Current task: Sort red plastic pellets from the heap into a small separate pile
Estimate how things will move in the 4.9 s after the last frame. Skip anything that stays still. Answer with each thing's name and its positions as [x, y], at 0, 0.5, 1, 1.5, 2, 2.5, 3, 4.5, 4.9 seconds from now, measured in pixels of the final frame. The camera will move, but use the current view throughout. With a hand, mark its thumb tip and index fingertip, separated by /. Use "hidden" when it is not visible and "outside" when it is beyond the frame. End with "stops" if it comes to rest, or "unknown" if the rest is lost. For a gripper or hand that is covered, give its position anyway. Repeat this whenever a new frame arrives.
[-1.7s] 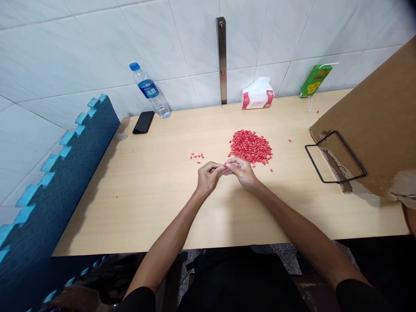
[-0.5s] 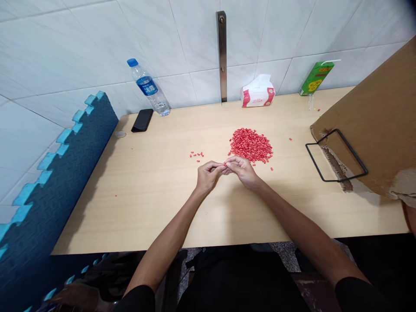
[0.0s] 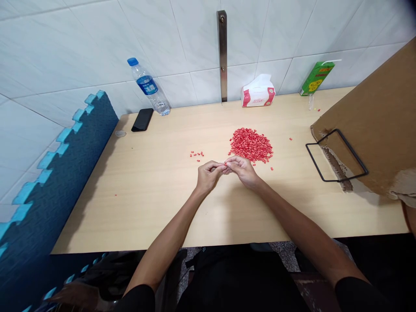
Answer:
small red plastic pellet: [225, 164] [225, 163] [225, 164] [225, 163] [225, 163] [191, 154] hidden hidden hidden
left hand: [226, 167]/[224, 167] [226, 167]/[225, 167] [227, 167]/[225, 167] [226, 167]/[224, 166] [227, 168]/[226, 165] [189, 155]/[190, 155] [219, 169]/[219, 165] [223, 169]/[225, 169] [221, 167]/[221, 162]
right hand: [227, 164]/[226, 164] [227, 164]/[226, 163] [227, 164]/[226, 164] [227, 164]/[226, 164] [227, 164]/[226, 164] [244, 155]/[242, 157] [240, 162]/[239, 161] [236, 162]/[232, 163] [229, 166]/[226, 164]

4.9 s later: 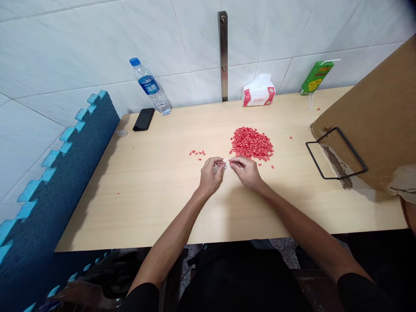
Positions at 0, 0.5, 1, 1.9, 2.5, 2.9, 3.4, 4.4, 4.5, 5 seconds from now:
left hand: [223, 165]/[222, 161] [226, 166]/[223, 163] [226, 166]/[224, 164] [227, 167]/[227, 166] [227, 167]/[228, 168] [227, 167]/[227, 167] [231, 169]/[230, 167] [231, 170]/[229, 170] stops

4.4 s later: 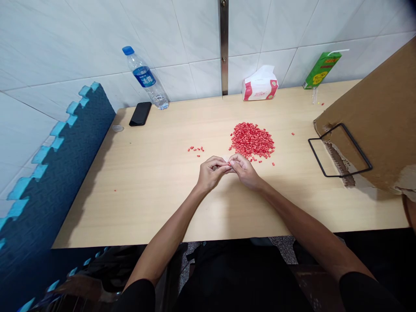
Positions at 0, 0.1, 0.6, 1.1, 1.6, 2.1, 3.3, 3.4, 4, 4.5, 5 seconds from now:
small red plastic pellet: [229, 164] [229, 164] [229, 165] [229, 166] [229, 166] [229, 164] [229, 165] [229, 165] [221, 160] hidden hidden
left hand: [230, 167]/[229, 167] [230, 168]/[229, 167] [231, 169]/[228, 168] [231, 171]/[229, 170] [231, 170]/[230, 170] [231, 168]/[229, 167] [230, 168]/[228, 168] [231, 168]/[228, 168] [222, 160]/[222, 159] [215, 158]/[215, 153] [225, 163]/[225, 160]
right hand: [230, 162]/[230, 164] [230, 162]/[230, 164] [230, 164]/[230, 165] [230, 166]/[230, 167] [230, 166]/[230, 167] [230, 162]/[230, 164] [230, 163]/[230, 165] [230, 163]/[230, 165] [233, 159]/[232, 159] [246, 162]/[247, 160] [234, 164]/[233, 166]

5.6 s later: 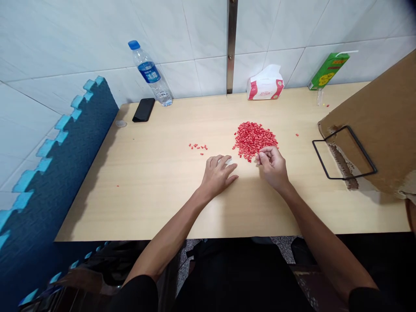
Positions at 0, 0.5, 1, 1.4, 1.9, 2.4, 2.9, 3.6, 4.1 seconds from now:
small red plastic pellet: [259, 153] [259, 159] [242, 167] [234, 164] [231, 164] [233, 165] stops
left hand: [237, 176]/[238, 166] [238, 175]/[239, 168] [226, 161]/[228, 161] [227, 162]/[229, 161] [230, 165]/[233, 158] [231, 164]/[231, 165] [233, 165]/[235, 167] [233, 166]/[235, 161] [232, 163]/[233, 165]
right hand: [261, 154]/[260, 153] [261, 161]/[261, 160] [243, 168]/[244, 166] [236, 163]/[234, 160] [233, 167]/[229, 164] [233, 168]/[234, 165] [235, 166]/[236, 164] [235, 165]/[233, 168] [238, 163]/[237, 168]

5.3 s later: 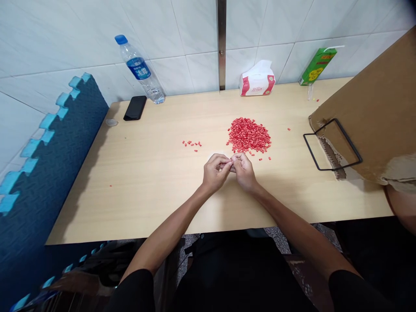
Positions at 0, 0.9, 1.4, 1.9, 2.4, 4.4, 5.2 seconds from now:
small red plastic pellet: [231, 160] [230, 155] [229, 153] [231, 155] [230, 156] [230, 156] [173, 138]
left hand: [232, 163]/[231, 163] [232, 158]/[231, 158] [228, 158]/[229, 157] [230, 160]/[231, 159] [229, 162]/[230, 160] [230, 161]/[230, 160] [177, 142]/[175, 140]
right hand: [233, 157]/[233, 160] [230, 152]/[231, 154] [231, 150]/[230, 154] [232, 154]/[231, 156] [231, 155]/[230, 157] [231, 156]/[229, 157] [260, 142]/[259, 142]

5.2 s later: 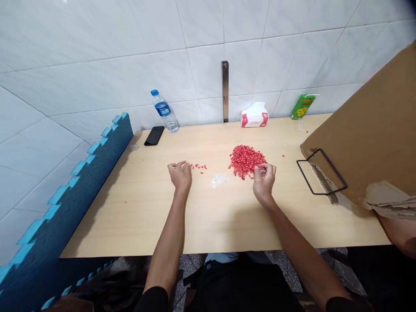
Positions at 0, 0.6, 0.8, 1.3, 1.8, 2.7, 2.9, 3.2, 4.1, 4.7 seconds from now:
small red plastic pellet: hidden hidden [240, 179] [235, 177] [229, 182] [235, 176] [235, 175] [228, 179] stops
left hand: [188, 165]/[186, 164] [227, 187]/[228, 178] [227, 184]/[229, 183] stops
right hand: [257, 168]/[257, 167] [241, 180]/[243, 180] [241, 178]/[242, 179] [235, 180]/[233, 179] [230, 183]/[228, 183] [236, 176]/[237, 176] [236, 177]/[236, 176] [230, 181]/[227, 180] [228, 182]/[228, 181] [230, 181]/[230, 179]

